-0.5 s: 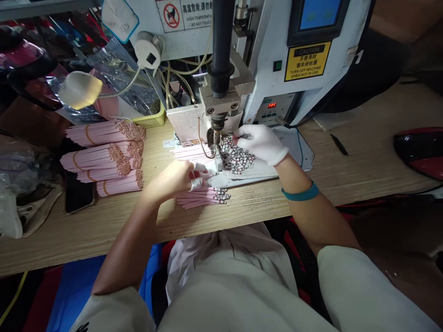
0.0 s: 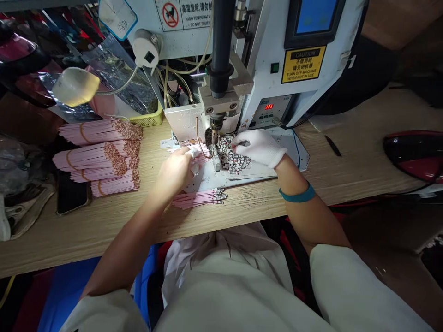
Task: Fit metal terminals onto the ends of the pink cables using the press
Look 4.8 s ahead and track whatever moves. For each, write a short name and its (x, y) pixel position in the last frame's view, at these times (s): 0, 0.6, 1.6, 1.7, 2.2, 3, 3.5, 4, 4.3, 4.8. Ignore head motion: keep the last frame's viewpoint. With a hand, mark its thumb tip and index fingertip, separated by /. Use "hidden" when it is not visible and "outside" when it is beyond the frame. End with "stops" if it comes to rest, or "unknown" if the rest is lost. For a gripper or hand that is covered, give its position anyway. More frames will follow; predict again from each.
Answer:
pink cable: hidden (204, 162) (206, 161) (206, 161) (207, 156) (207, 154) (206, 153) (205, 151) (204, 160) hidden
small metal terminal: hidden (231, 164) (230, 147) (227, 145) (217, 150) (216, 150) (217, 150) (217, 148) hidden hidden
left hand: (194, 164)/(195, 163) (200, 162)/(202, 164) (208, 164)/(198, 173) (207, 161)/(197, 172) (211, 162)/(207, 165) (210, 162)/(205, 164) (209, 160)/(206, 163) (210, 161)/(203, 166) (206, 165)/(200, 168) (197, 170)/(200, 171)
right hand: (235, 148)/(231, 149) (233, 165)/(231, 166) (228, 150)/(232, 147) (227, 149)/(229, 145) (219, 154)/(219, 150) (217, 156)/(218, 151) (218, 156)/(219, 149) (215, 156)/(221, 148) (233, 146)/(231, 144) (229, 156)/(227, 158)

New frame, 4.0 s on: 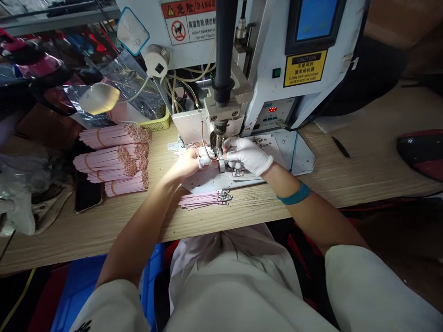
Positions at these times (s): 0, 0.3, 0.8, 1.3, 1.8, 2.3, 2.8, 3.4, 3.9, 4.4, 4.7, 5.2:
pink cable: (210, 153) (209, 162) hidden hidden hidden hidden hidden hidden hidden hidden hidden hidden
pink cable: hidden hidden (207, 166) (210, 163) (211, 159) (212, 159) (212, 158) (210, 157) (212, 157) (213, 157) (213, 157) (207, 167)
small metal terminal: hidden hidden (231, 161) (227, 147) (221, 156) (221, 155) (221, 155) (221, 155) (221, 157) (222, 157) (222, 156) (222, 175)
left hand: (215, 163)/(208, 168) (211, 167)/(206, 170) (202, 172)/(206, 173) (214, 164)/(208, 171) (217, 165)/(212, 167) (213, 164)/(211, 166) (215, 163)/(212, 164) (213, 163)/(211, 166) (214, 164)/(212, 164) (214, 163)/(214, 163) (213, 164)/(214, 164) (208, 173)/(207, 173)
right hand: (220, 158)/(226, 151) (237, 149)/(235, 146) (234, 158)/(232, 160) (226, 148)/(231, 149) (223, 158)/(224, 154) (223, 158)/(225, 153) (222, 158)/(225, 152) (224, 154)/(228, 156) (220, 156)/(228, 159) (222, 157)/(225, 159) (223, 157)/(224, 159) (233, 155)/(234, 160)

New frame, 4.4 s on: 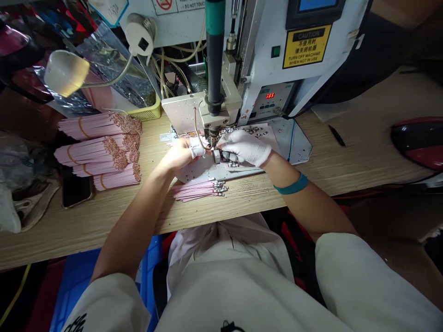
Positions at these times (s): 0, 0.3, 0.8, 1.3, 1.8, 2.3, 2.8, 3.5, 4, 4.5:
pink cable: (207, 147) (207, 146) (201, 158) (201, 172) (201, 200) stops
small metal terminal: (216, 146) (216, 145) (216, 165) (217, 184) (217, 203) stops
small metal terminal: hidden hidden hidden hidden (227, 152) (224, 141) (217, 144) stops
left hand: (208, 153)/(208, 153) (208, 154)/(208, 154) (202, 163)/(202, 164) (194, 171)/(203, 171) (194, 157)/(197, 158) (199, 156)/(195, 160) (198, 161)/(201, 161) (212, 152)/(204, 157) (208, 153)/(207, 154) (207, 153)/(204, 153)
right hand: (217, 146)/(219, 149) (218, 146)/(219, 148) (228, 144)/(229, 149) (229, 154)/(227, 155) (227, 150)/(224, 153) (224, 144)/(226, 144) (218, 149)/(221, 145) (216, 148)/(219, 143) stops

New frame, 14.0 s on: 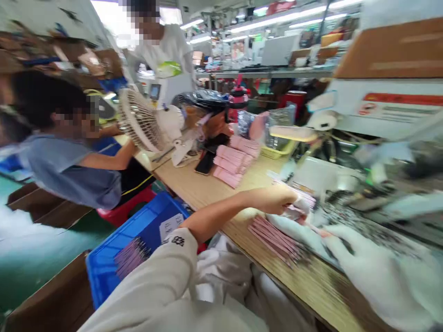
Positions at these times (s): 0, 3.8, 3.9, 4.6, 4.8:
small metal terminal: hidden hidden hidden (335, 225) (346, 222)
left hand: (285, 206)/(295, 215) (301, 199)/(290, 200) unknown

